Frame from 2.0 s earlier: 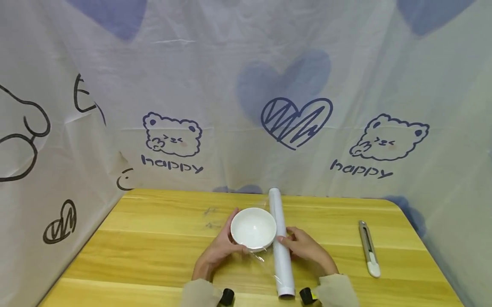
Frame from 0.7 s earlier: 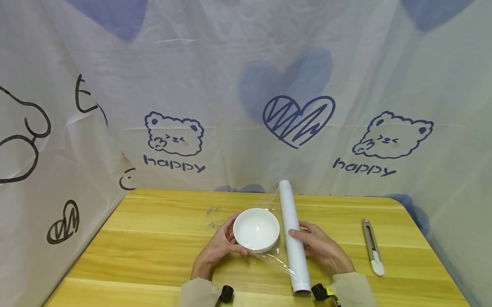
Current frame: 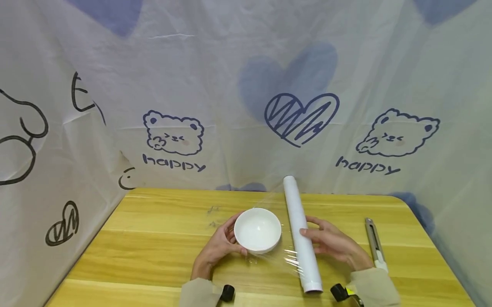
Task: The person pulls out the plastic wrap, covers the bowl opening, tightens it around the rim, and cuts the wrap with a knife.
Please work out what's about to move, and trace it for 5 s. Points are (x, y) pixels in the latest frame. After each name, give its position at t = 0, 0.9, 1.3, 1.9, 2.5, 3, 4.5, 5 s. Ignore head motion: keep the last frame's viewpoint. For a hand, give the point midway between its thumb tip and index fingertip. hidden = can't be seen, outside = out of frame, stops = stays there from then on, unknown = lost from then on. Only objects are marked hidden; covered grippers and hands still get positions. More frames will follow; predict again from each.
roll of plastic wrap: (301, 232) (302, 237) (302, 238) (308, 243) (309, 246) stops
gray and white utility knife: (376, 246) (376, 246) (376, 246) (376, 246) (376, 246) (376, 246) hidden (369, 233)
right hand: (297, 220) (297, 228) (295, 226) (304, 229) stops

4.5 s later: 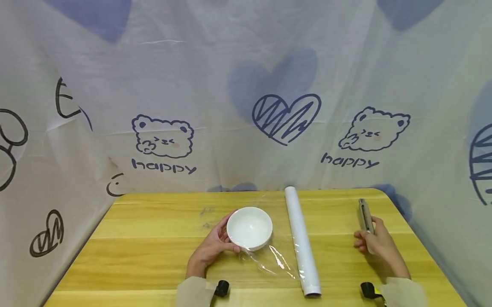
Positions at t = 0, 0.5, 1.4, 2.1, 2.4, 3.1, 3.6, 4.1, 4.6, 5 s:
white bowl: (250, 229) (250, 228) (250, 228) (263, 231) stops
gray and white utility knife: hidden (354, 223) (352, 225) (287, 209) (296, 209) (294, 207) (295, 206) (291, 198) (291, 195) (289, 193)
left hand: (238, 225) (237, 225) (237, 225) (252, 191) (266, 187) (275, 193) (280, 193) stops

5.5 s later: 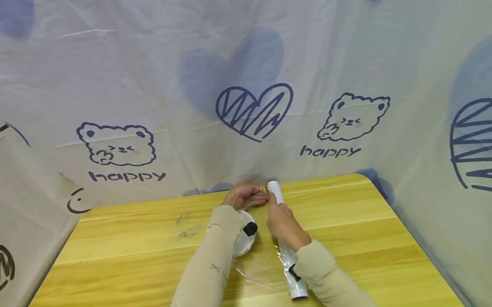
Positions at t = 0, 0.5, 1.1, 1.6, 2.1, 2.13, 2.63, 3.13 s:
gray and white utility knife: (270, 195) (271, 201) (271, 207) (272, 215) (272, 224) (272, 224) (273, 234) (274, 245)
right hand: (268, 201) (271, 207) (271, 212) (272, 220) (272, 228) (272, 228) (273, 238) (276, 249)

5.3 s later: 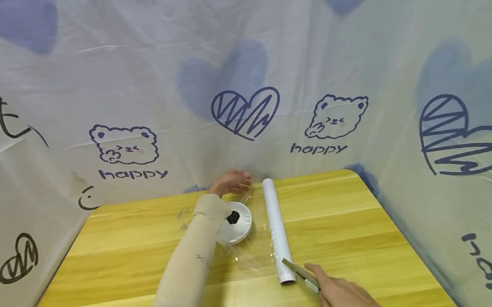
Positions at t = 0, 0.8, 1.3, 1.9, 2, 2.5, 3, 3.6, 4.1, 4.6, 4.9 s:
white bowl: (234, 224) (227, 223) (226, 223) stops
gray and white utility knife: (309, 279) (331, 208) (336, 208) (338, 212) (338, 213) (337, 212) (337, 214) (337, 220) stops
clear plastic wrap sheet: (248, 229) (237, 227) stops
left hand: (248, 177) (218, 215) (217, 218) (217, 220) (219, 219) (219, 220) (219, 221) (217, 223) stops
right hand: (299, 276) (318, 196) (327, 192) (329, 198) (330, 200) (328, 200) (331, 202) (332, 206) (304, 198) (243, 246) (236, 251)

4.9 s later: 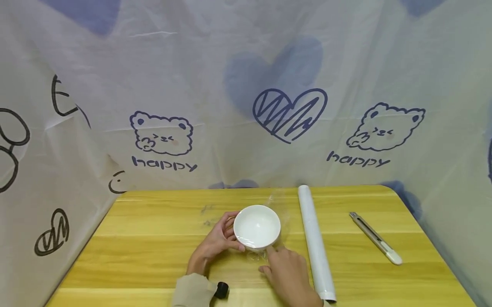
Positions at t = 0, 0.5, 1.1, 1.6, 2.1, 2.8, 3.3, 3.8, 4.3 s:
right hand: (263, 257) (267, 252) (265, 255) (260, 254) (274, 251) (269, 250) (267, 251) (265, 250) (278, 235)

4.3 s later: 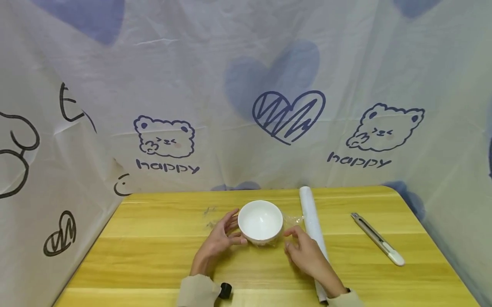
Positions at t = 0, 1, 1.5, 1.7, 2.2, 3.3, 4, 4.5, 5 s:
left hand: (243, 220) (251, 221) (251, 220) (251, 220) (253, 219) (253, 220) (253, 223) (253, 223) (260, 224)
right hand: (279, 235) (276, 230) (274, 238) (271, 240) (267, 247) (289, 235) (279, 242) (277, 239) (282, 232)

